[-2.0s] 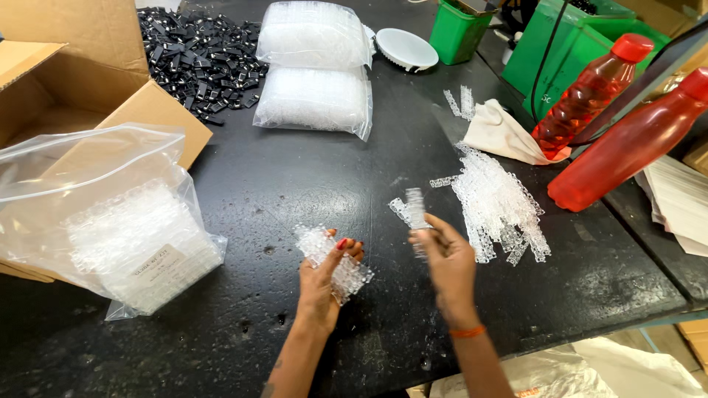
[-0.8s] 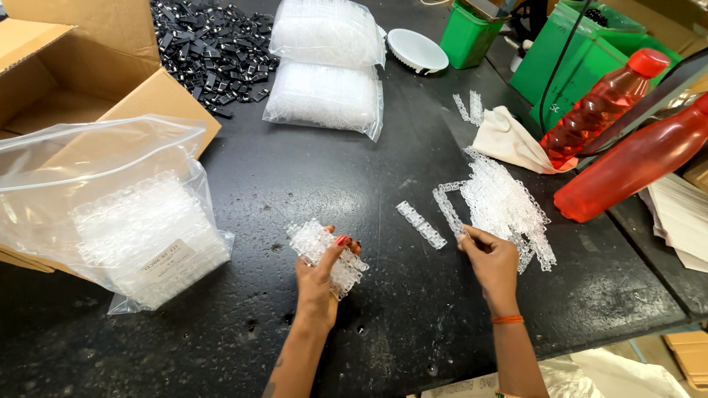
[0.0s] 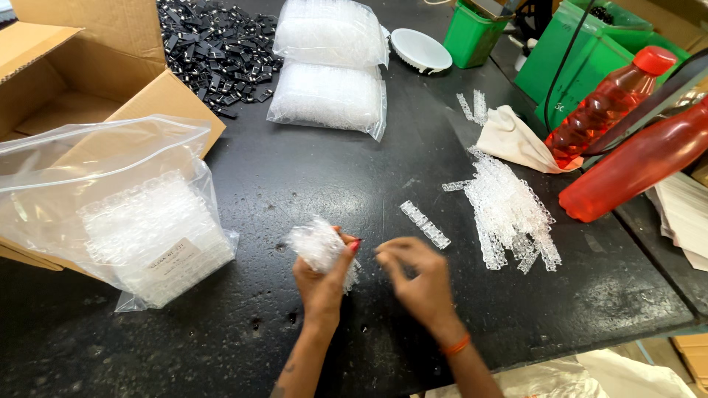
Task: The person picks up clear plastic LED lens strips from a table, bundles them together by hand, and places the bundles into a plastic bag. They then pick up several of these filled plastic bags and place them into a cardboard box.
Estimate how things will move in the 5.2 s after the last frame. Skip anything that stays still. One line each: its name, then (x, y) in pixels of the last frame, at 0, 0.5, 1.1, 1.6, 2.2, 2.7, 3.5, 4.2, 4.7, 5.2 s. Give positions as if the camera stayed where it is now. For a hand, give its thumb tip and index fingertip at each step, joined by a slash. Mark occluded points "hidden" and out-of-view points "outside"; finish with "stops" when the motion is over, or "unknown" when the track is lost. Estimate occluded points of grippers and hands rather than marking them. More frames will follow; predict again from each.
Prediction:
bundle of clear lens strips: (322, 250) (341, 249) (336, 253) (309, 254) (311, 261) (349, 247) (337, 252) (331, 255) stops
clear lens strip: (425, 224) (425, 224) (425, 224) (425, 224) (425, 224) (418, 228) (393, 222) (347, 249) stops
clear lens strip: hidden (440, 211) (392, 213) (362, 256) (372, 225) hidden hidden hidden hidden hidden
left hand: (353, 246)/(343, 232) (368, 248)/(361, 237) (356, 245)/(349, 234) (331, 240)/(320, 233) (332, 248)/(321, 238) (372, 259)/(364, 244) (355, 247)/(348, 234) (355, 246)/(344, 235) (348, 244)/(340, 232) (346, 245)/(332, 231)
right hand: (380, 257)/(377, 249) (448, 231)/(449, 221) (408, 240)/(414, 231) (381, 257)/(378, 248) (387, 254)/(387, 236) (421, 242)/(429, 223) (396, 251)/(398, 238) (478, 237)/(494, 220) (462, 238)/(458, 220) (421, 261)/(424, 248)

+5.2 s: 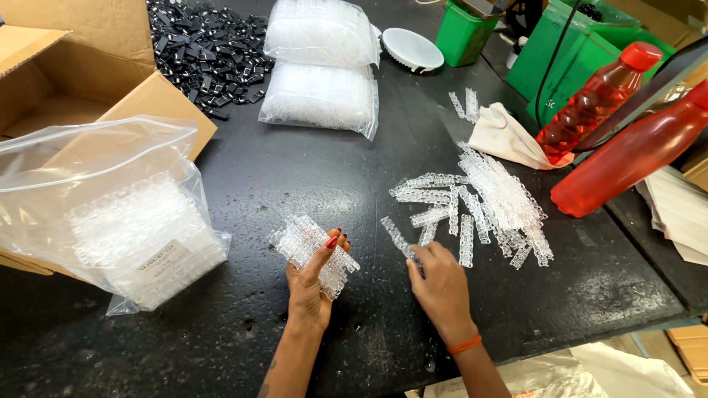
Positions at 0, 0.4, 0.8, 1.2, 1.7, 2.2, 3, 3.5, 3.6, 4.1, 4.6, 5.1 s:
bundle of clear lens strips: (314, 253) (314, 254) (318, 255) (320, 254) (368, 256) (363, 257) (340, 255) (334, 257) (338, 256) (339, 256) (332, 270) (207, 112)
clear lens strip: (399, 240) (382, 252) (375, 231) hidden hidden hidden hidden hidden hidden hidden hidden hidden
left hand: (333, 245)/(320, 231) (333, 246)/(326, 233) (339, 249)/(325, 238) (352, 253)/(340, 239) (368, 279)/(362, 244) (363, 293)/(335, 213) (365, 258)/(349, 223) (377, 272)/(340, 214) (381, 272)/(338, 210) (372, 265)/(350, 229) (363, 274)/(343, 250) outside
right hand: (409, 259)/(412, 246) (392, 255)/(397, 241) (386, 252)/(389, 234) (361, 263)/(355, 252) (338, 286)/(369, 215) (340, 266)/(347, 237) (320, 278)/(341, 223) (320, 276)/(327, 238) (322, 273)/(334, 233) (320, 277)/(347, 232) (315, 283)/(323, 248) (173, 148)/(175, 141)

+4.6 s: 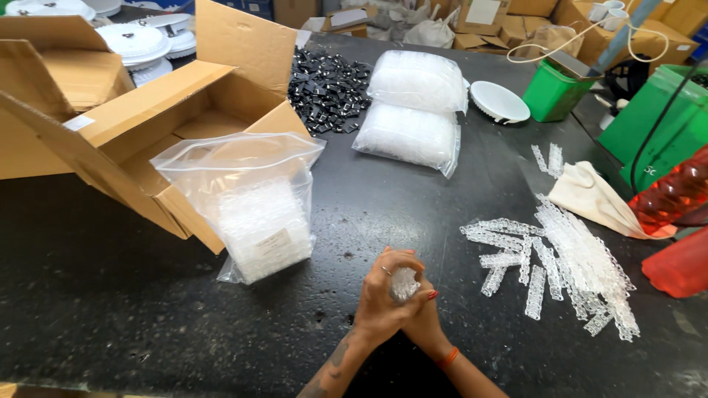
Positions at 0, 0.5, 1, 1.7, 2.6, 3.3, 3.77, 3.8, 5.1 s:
bundle of clear lens strips: (404, 284) (344, 136) (247, 168) (259, 212) hidden hidden hidden hidden hidden
bundle of clear lens strips: hidden hidden hidden hidden hidden (498, 284) (474, 272) (454, 275) (414, 277)
left hand: (435, 292)/(421, 266) (220, 147)/(217, 139) (193, 177)/(204, 147) (183, 172)/(206, 146) (397, 233)/(408, 220) (474, 266)/(469, 244) (471, 285)/(473, 277) (466, 281)/(472, 276) (416, 261)/(424, 255)
right hand: (385, 294)/(396, 265) (313, 159)/(318, 154) (272, 191)/(234, 147) (261, 211)/(251, 203) (526, 278)/(545, 268) (498, 296)/(508, 290) (494, 295)/(490, 286) (487, 294)/(482, 286) (474, 311)/(479, 286)

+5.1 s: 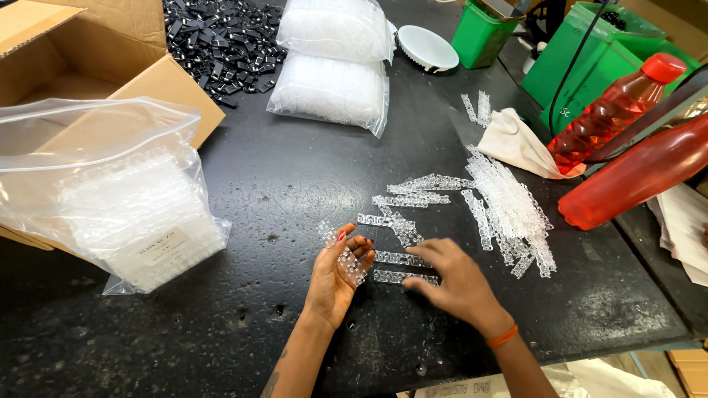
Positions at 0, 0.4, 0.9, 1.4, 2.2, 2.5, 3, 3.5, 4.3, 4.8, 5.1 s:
left hand: (342, 236)/(352, 226) (335, 235)/(349, 226) (339, 237)/(353, 226) (339, 239)/(350, 226) (350, 240)/(351, 227) (344, 240)/(343, 226) (343, 239)/(344, 225) (343, 238)/(341, 224) (344, 240)/(343, 226) (352, 241)/(347, 227) (356, 241)/(355, 228)
right hand: (405, 280)/(410, 252) (415, 278)/(409, 262) (367, 247)/(366, 236) (410, 248)/(418, 239) (376, 242)/(374, 231) (404, 215)/(403, 201) (406, 236)/(404, 219) (393, 241)/(393, 229) (432, 222)/(427, 207) (419, 249)/(421, 232) (383, 245)/(386, 232)

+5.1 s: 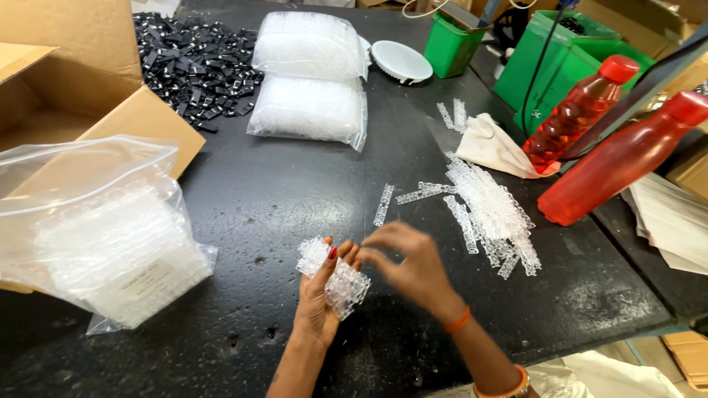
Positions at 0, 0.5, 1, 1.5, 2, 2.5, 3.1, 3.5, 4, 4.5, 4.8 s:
right hand: (363, 257)/(365, 244) (458, 221)/(456, 212) (436, 242)/(432, 227) (434, 247)/(420, 235) (375, 243)/(371, 229) (404, 241)/(408, 225) (403, 259)/(401, 245) (420, 271)/(418, 258) (371, 247)/(368, 235) (420, 242)/(417, 231) (408, 233)/(407, 219)

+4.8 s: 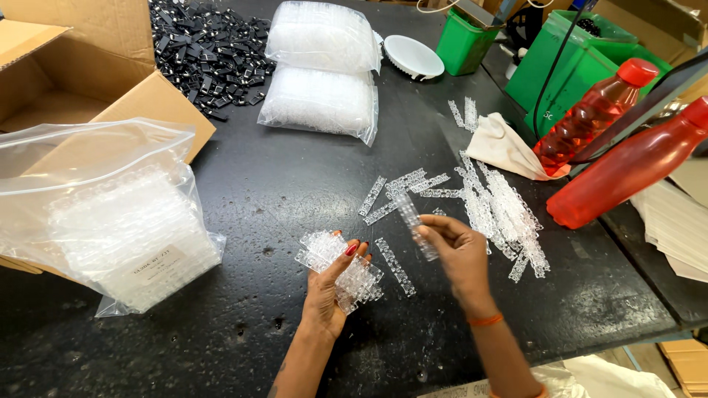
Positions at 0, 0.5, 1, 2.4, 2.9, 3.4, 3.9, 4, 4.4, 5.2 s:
bundle of clear lens strips: (340, 270) (341, 270) (340, 270) (338, 270) (337, 269) (334, 268) (339, 263) (346, 248) (382, 252) (368, 248)
left hand: (354, 252)/(338, 237) (354, 253)/(336, 238) (350, 251)/(335, 239) (346, 255)/(341, 240) (346, 256)/(339, 239) (343, 253)/(331, 237) (361, 257)/(346, 237) (379, 257)/(353, 224) (384, 276)/(368, 223) (363, 294)/(363, 223)
right hand: (421, 230)/(420, 216) (441, 227)/(450, 210) (389, 274)/(392, 252) (389, 230)/(382, 222) (386, 197)/(385, 192) (357, 203)/(356, 191) (373, 266)/(368, 250) (378, 268)/(383, 224) (354, 270)/(370, 227) (341, 263)/(348, 251)

